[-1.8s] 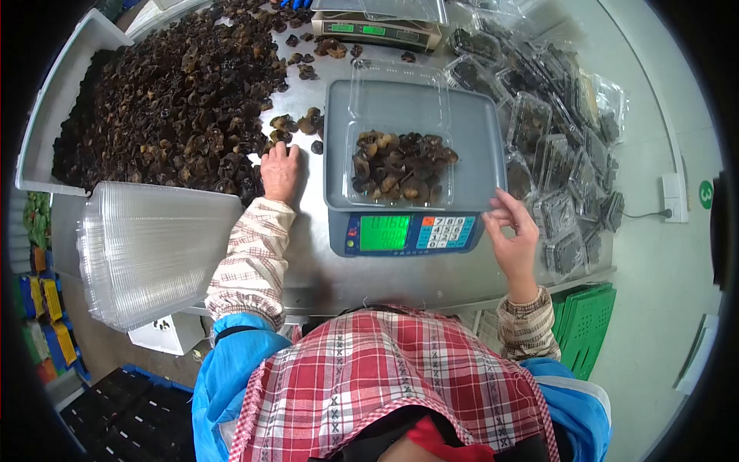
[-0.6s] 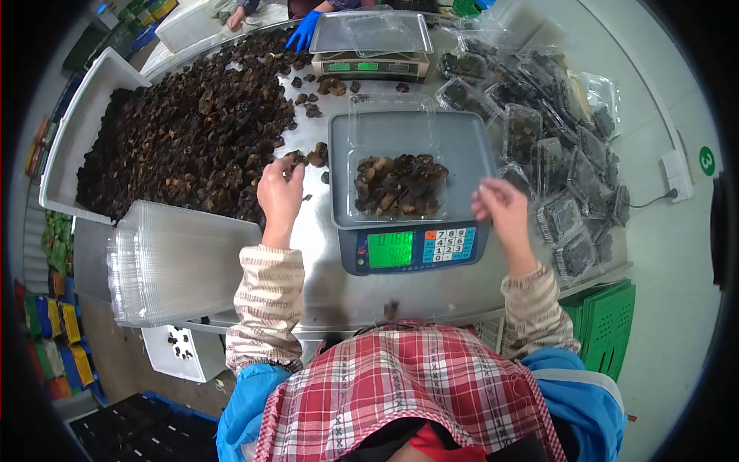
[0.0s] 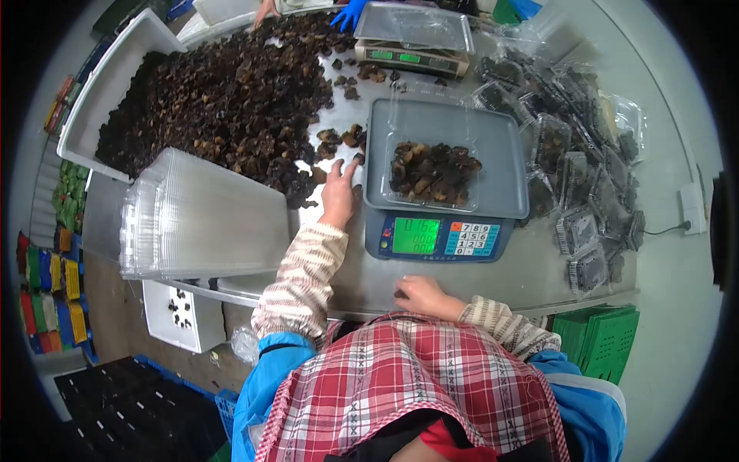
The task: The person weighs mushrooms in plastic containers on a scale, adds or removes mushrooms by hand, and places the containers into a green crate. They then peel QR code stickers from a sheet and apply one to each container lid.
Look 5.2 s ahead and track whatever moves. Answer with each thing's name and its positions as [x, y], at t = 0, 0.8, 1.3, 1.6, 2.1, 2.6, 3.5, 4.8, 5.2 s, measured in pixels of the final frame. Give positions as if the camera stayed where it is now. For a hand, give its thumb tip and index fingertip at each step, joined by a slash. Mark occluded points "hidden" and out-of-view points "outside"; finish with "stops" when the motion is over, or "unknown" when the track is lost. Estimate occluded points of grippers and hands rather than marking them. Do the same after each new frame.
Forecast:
blue digital scale with grey pan: [445, 179] [445, 179] [445, 179] [445, 179] [445, 179] [445, 179] [447, 192] [421, 183] [421, 183]
clear clamshell container: [432, 162] [432, 162] [427, 158] [430, 172] [477, 149] hidden hidden hidden hidden
left hand: [350, 187]/[354, 163] [361, 161]/[354, 146] [372, 165]/[363, 166] [382, 189]/[380, 185] [440, 184]/[436, 164] [340, 227]/[338, 214] [404, 191]/[412, 172] [342, 152]/[331, 138] [342, 151]/[330, 138]
right hand: [397, 300]/[400, 287] [521, 171]/[519, 169] [508, 101]/[485, 112] [483, 206]/[481, 179] [518, 192]/[512, 171] [459, 84]/[459, 77] [425, 108]/[443, 116] [412, 90]/[417, 89] [431, 100]/[434, 92]

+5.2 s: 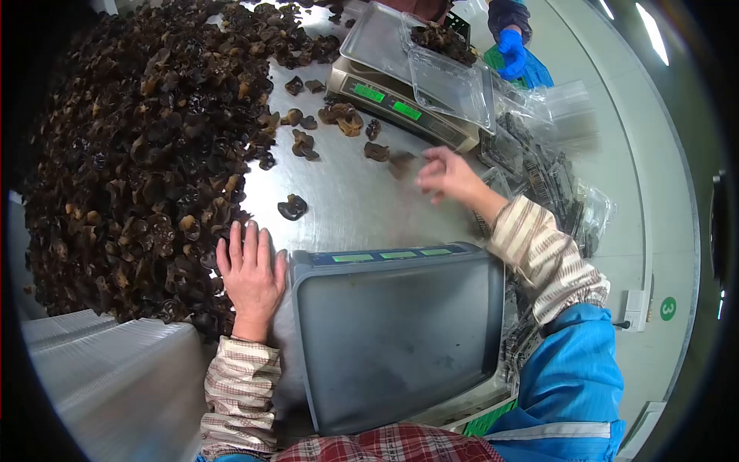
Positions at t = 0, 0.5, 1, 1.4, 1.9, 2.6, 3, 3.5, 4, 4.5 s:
blue digital scale with grey pan: [398, 335] [398, 335] [398, 335] [405, 344] [396, 286] stops
stack of empty clear containers: [115, 381] [115, 381] [115, 381] [115, 381] [115, 381] [93, 380] [45, 322] [51, 338] [51, 338] hidden
left hand: [279, 255]/[262, 232] [282, 255]/[265, 229] [312, 205]/[329, 186] [300, 328]/[274, 286] [330, 216]/[282, 194] unknown
right hand: [423, 192]/[425, 171] [219, 109]/[252, 90] [503, 254]/[509, 231] [507, 340]/[499, 320] [496, 287]/[489, 273] [206, 393]/[211, 356] [90, 341]/[110, 324] [168, 409]/[173, 362] [141, 445]/[114, 404] [125, 292]/[182, 272]

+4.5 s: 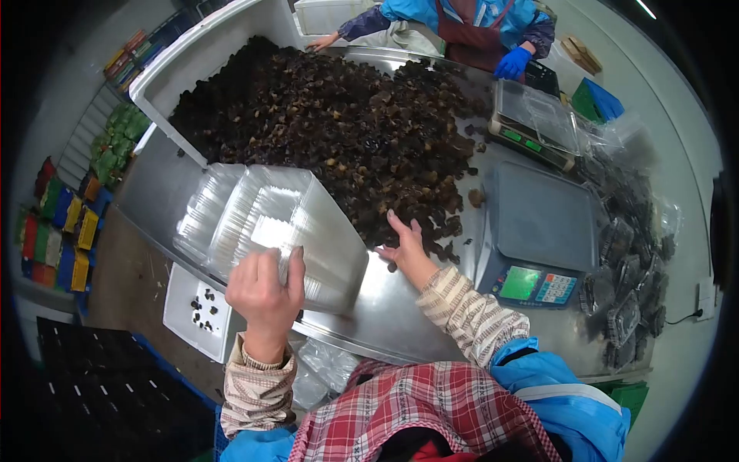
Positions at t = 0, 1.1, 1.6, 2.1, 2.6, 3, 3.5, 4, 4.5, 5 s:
stack of empty clear containers: [277, 237] [272, 245] [287, 250] stops
clear clamshell container: hidden hidden [414, 136] [526, 201] [522, 199] [533, 206] [533, 213] [538, 215] stops
handful of dark mushrooms: hidden [431, 277] [508, 303] [569, 309] [557, 309] [555, 314] [553, 317] [596, 229] [595, 224] [538, 230]
left hand: [294, 254]/[277, 253] [250, 250]/[244, 268] [454, 214]/[458, 217] [532, 243]/[529, 243] [531, 233]/[519, 237] [540, 250]/[529, 250] [540, 261]/[533, 258] [515, 258]/[516, 254] [476, 276]/[471, 276] [490, 340]/[487, 329]
right hand: [388, 212]/[410, 223] [423, 272]/[422, 266] [509, 301]/[502, 290] [578, 303]/[564, 292] [566, 304]/[554, 294] [564, 305]/[557, 294] [560, 313]/[556, 299] [598, 229]/[597, 211] [595, 226]/[596, 207] [568, 248]/[573, 215]

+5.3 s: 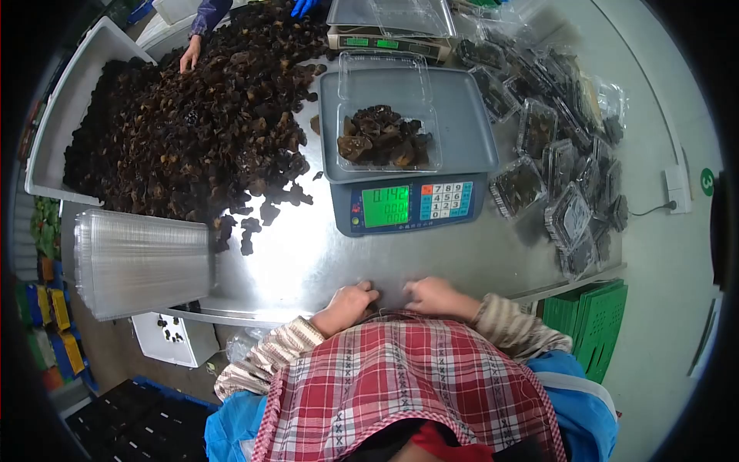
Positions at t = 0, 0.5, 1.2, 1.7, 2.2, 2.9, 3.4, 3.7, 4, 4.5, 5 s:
clear clamshell container: [387, 121] [387, 121] [387, 121] [387, 121] [387, 121] [387, 121] [387, 121] [387, 121] [387, 121] [394, 111] [400, 131]
brown mushroom piece: hidden hidden [247, 169] [390, 83] [390, 83] [390, 83] [390, 83] [391, 80] [390, 76] hidden hidden
left hand: [371, 312]/[375, 298] [374, 183]/[363, 167] [266, 160]/[264, 155] [319, 189]/[310, 173] [283, 190]/[282, 185] [307, 225]/[306, 216] [314, 153]/[309, 144] [358, 116]/[352, 102] [372, 126]/[361, 103] [370, 131]/[358, 107] [347, 168]/[351, 157]
right hand: [409, 307]/[408, 294] [379, 284]/[378, 270] [393, 272]/[394, 266] [413, 274]/[413, 268] [396, 278]/[398, 269] [417, 270]/[418, 264] [421, 233]/[419, 227] [403, 89]/[401, 79] [398, 89]/[396, 83] [448, 44]/[428, 61] [440, 168]/[442, 132]

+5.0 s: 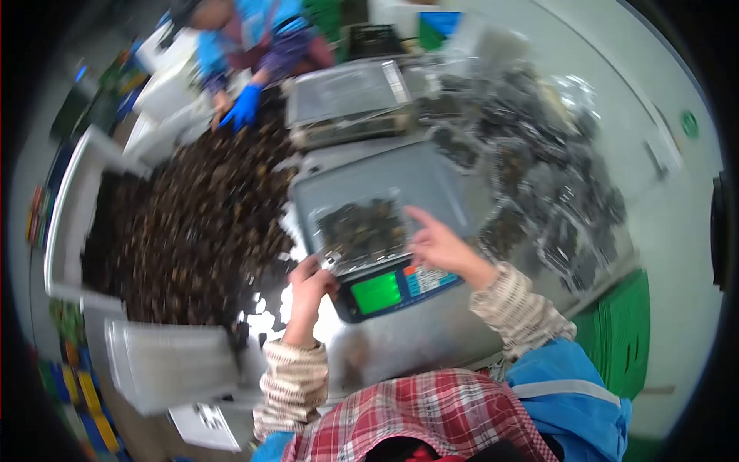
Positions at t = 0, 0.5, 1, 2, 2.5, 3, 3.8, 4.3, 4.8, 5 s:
clear clamshell container: [364, 231] [505, 162] stops
clear clamshell container: hidden hidden hidden [137, 285] [360, 218] [353, 216] [353, 216] [353, 216] [363, 221] [367, 230]
handful of dark mushrooms: [363, 230] [498, 154] hidden hidden hidden hidden hidden hidden hidden hidden
handful of dark mushrooms: hidden hidden [241, 259] [285, 236] [373, 204] [359, 233] [359, 233] [359, 233] [359, 233] [363, 228]
left hand: [328, 272]/[331, 259] [359, 279]/[347, 256] [137, 383]/[130, 380] [167, 300]/[163, 318] [368, 273]/[367, 270] [386, 351]/[388, 333] [320, 328]/[323, 321] [292, 313]/[318, 305] [346, 268]/[329, 251] [349, 271]/[340, 253]
right hand: [411, 251]/[408, 213] [463, 227]/[449, 214] [227, 234]/[260, 234] [272, 222]/[275, 217] [358, 207]/[360, 182] [372, 212]/[362, 206] [362, 225]/[356, 210] [317, 331]/[296, 307] [407, 137]/[392, 146] [418, 220]/[406, 210]

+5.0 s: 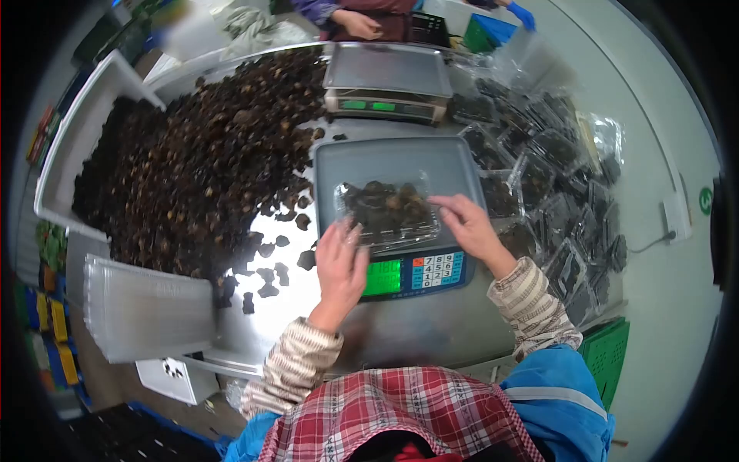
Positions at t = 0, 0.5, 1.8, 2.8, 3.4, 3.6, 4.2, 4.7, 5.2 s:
clear clamshell container: [387, 211] [365, 200] hidden hidden hidden hidden hidden hidden hidden
handful of dark mushrooms: [387, 209] [373, 198] hidden hidden hidden hidden hidden hidden hidden
handful of dark mushrooms: hidden hidden [234, 151] [391, 171] [362, 217] [372, 221] stops
left hand: [362, 250]/[357, 229] [328, 234]/[330, 232] [113, 326]/[114, 326] [361, 259]/[363, 252] [315, 266]/[302, 245] [292, 265]/[289, 261] [267, 292]/[261, 290] [331, 231]/[331, 186] [320, 207]/[320, 188]
right hand: [443, 214]/[434, 202] [421, 227]/[418, 188] [232, 143]/[237, 144] [386, 175]/[388, 148] [408, 253]/[387, 212] [443, 254]/[448, 223] [449, 348]/[450, 329] [431, 228]/[432, 216] [352, 195]/[341, 187]

